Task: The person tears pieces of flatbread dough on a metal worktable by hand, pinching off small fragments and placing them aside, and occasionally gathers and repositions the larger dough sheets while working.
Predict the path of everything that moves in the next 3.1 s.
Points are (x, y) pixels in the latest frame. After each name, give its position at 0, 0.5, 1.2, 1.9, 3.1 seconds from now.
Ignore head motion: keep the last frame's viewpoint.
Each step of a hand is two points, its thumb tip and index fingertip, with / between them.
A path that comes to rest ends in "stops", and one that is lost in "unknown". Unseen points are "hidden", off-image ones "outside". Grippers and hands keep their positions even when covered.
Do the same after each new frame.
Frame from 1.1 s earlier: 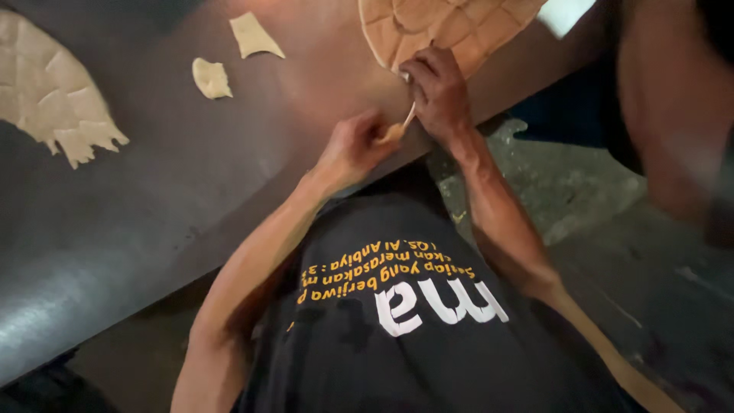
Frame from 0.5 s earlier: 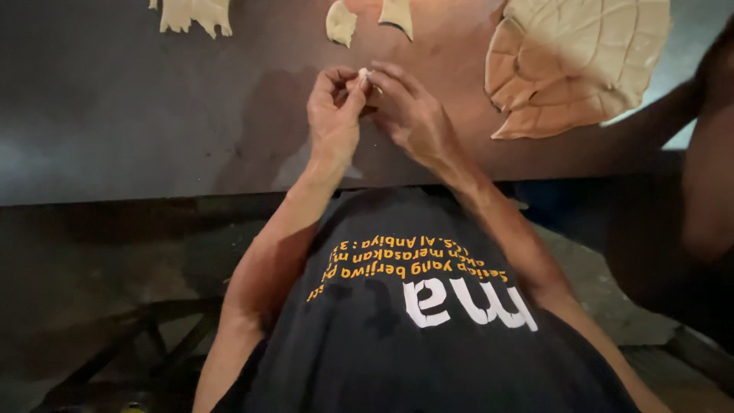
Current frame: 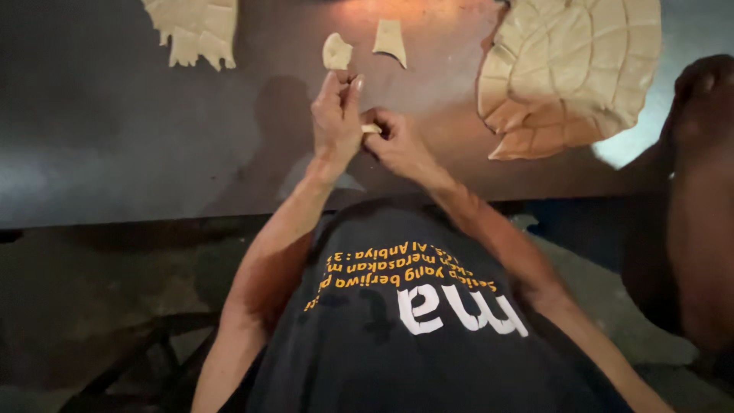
left hand: (356, 81)/(352, 82) (297, 87)/(288, 66) (316, 106)/(318, 81) (316, 96)/(310, 84) (285, 170)/(282, 159)
right hand: (359, 139)/(351, 129) (316, 75)/(309, 71) (376, 164)/(394, 154) (375, 107)/(369, 81) (437, 172)/(427, 156)

